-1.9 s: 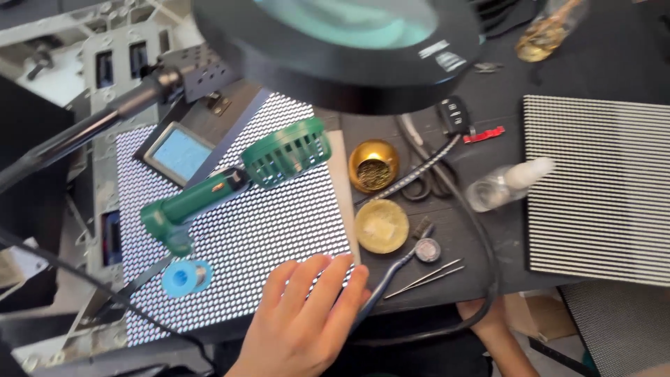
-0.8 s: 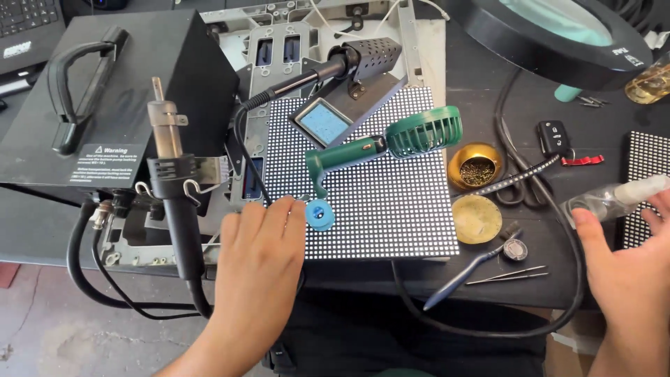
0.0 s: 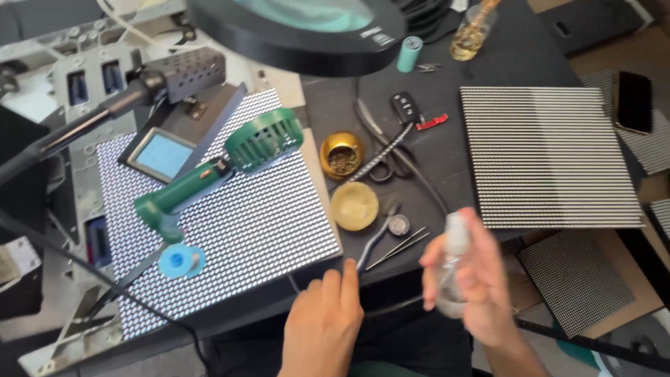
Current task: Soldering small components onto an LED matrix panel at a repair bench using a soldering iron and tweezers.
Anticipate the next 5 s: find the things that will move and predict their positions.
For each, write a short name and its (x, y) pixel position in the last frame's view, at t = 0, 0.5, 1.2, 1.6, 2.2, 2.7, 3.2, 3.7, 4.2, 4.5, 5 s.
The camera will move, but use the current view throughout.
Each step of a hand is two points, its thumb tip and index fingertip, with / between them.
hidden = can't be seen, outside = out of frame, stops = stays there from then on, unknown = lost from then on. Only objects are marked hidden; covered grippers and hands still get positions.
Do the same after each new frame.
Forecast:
clear spray bottle: (453, 267) (419, 283) (369, 281) (377, 277) (386, 285) (382, 287) (405, 279) (455, 216) (446, 174) (458, 150) (427, 167)
blue toothbrush: (374, 241) (286, 298) (267, 223) (274, 230) (291, 239) (268, 238) (266, 231) (281, 259) (338, 286) (379, 237) (372, 240)
left hand: (346, 286)/(349, 261) (249, 332)/(251, 288) (243, 240)/(209, 248) (258, 243)/(228, 251) (275, 251)/(232, 266) (250, 251)/(221, 257) (245, 248)/(210, 258) (254, 288)/(235, 286) (306, 360)/(310, 302) (368, 304)/(375, 282) outside
right hand: (465, 275)/(468, 214) (403, 294)/(412, 237) (356, 285)/(347, 248) (360, 287)/(357, 239) (367, 297)/(371, 244) (365, 299)/(369, 247) (389, 294)/(401, 237) (455, 210)/(476, 168) (435, 176)/(475, 130) (449, 146)/(486, 110) (419, 162)/(442, 150)

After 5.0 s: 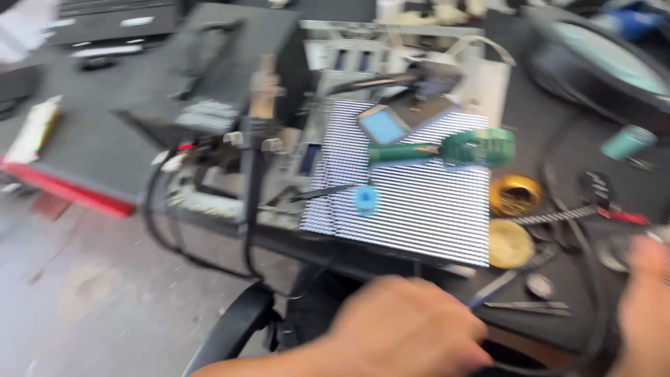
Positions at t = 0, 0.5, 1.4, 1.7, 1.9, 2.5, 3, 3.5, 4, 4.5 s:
clear spray bottle: (626, 249) (640, 248) (666, 245) stops
soldering iron: (396, 81) (396, 81) (388, 71) (455, 225) (561, 360) (489, 326) (487, 322) (480, 318) (475, 321) (475, 323)
left hand: (470, 334)/(454, 320) (177, 166)/(170, 156) (159, 179)/(153, 177) (259, 316)/(264, 308) (368, 334)/(364, 319) (489, 254)/(491, 244) (490, 246)/(489, 243) stops

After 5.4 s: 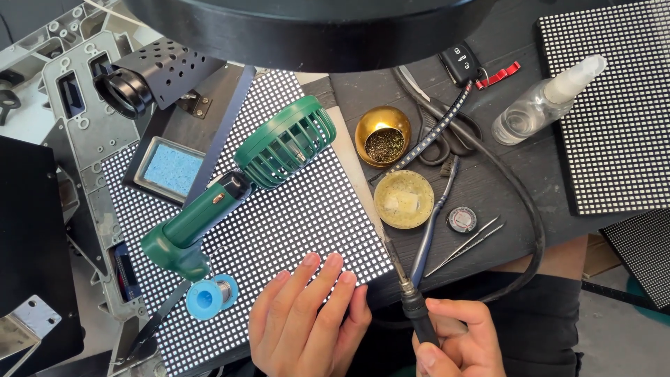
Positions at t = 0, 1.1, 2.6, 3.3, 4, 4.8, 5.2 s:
soldering iron: (416, 310) (417, 310) (416, 302) (419, 308) (466, 262) (446, 279) (453, 282)
left hand: (354, 282)/(351, 276) (354, 286)/(351, 278) (356, 284)/(350, 277) (354, 285)/(351, 277) (363, 285)/(357, 280) (360, 295)/(352, 289) (364, 295)/(355, 289)
right hand: (419, 347)/(428, 309) (436, 339)/(428, 300) (434, 328)/(421, 287) (435, 337)/(429, 296) (463, 294)/(466, 256) (444, 307)/(443, 272) (464, 309)/(452, 266)

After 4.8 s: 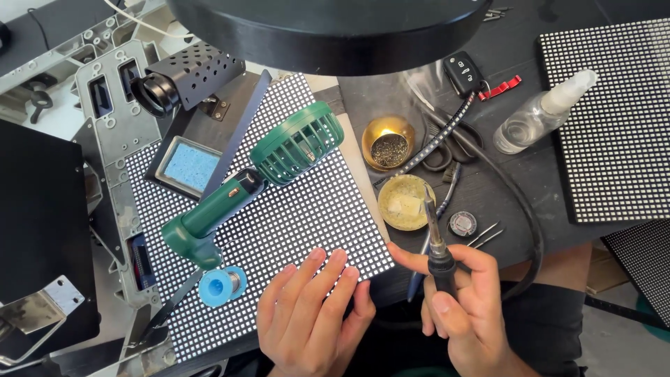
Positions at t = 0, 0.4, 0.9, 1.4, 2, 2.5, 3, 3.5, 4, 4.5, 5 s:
soldering iron: (443, 271) (450, 277) (433, 287) (427, 289) (427, 291) (428, 291) (426, 289) (425, 287) (424, 289) (424, 286) (427, 292)
left hand: (361, 280)/(354, 276) (365, 281)/(356, 276) (375, 273)/(367, 266) stops
right hand: (440, 296)/(440, 264) (460, 302)/(450, 263) (446, 306)/(444, 277) (438, 308)/(437, 278) stops

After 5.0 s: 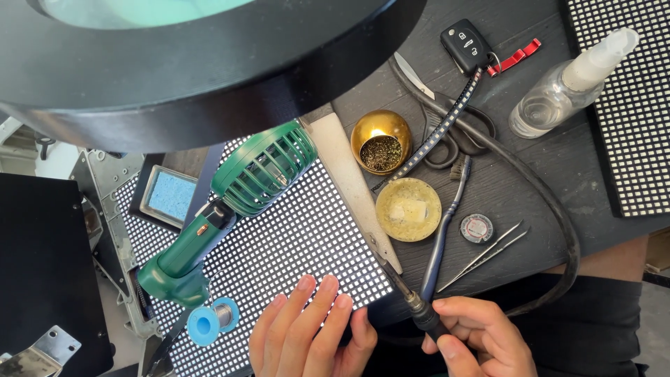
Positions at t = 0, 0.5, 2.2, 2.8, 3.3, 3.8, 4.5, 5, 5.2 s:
soldering iron: (427, 319) (421, 309) (424, 321) (422, 316) (424, 319) (430, 322) (425, 285) (428, 293) (437, 301)
left hand: (355, 309)/(346, 300) (354, 311)/(345, 302) (355, 311)/(345, 304) (352, 313)/(344, 303) (352, 312)/(346, 302) (352, 310)/(345, 303) (347, 321)/(340, 309) (341, 325)/(333, 315) (341, 327)/(333, 317)
right hand: (441, 334)/(437, 305) (437, 332)/(430, 298) (439, 340)/(433, 309) (439, 338)/(432, 303) (438, 340)/(432, 308) (448, 342)/(444, 309) (419, 320)/(429, 275) (422, 329)/(434, 280) (430, 335)/(443, 286)

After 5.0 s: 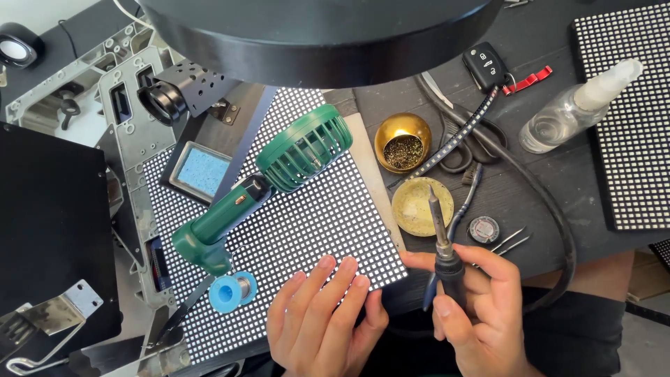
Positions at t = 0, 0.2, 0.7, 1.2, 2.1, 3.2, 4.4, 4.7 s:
soldering iron: (449, 270) (456, 279) (450, 282) (455, 279) (448, 277) (438, 324) (438, 315) (435, 317)
right hand: (442, 301)/(455, 259) (449, 308)/(461, 266) (445, 313)/(454, 270) (448, 309)/(458, 265) (452, 307)/(452, 264) (458, 352)/(450, 319) (458, 352)/(451, 311) (457, 353)/(449, 313)

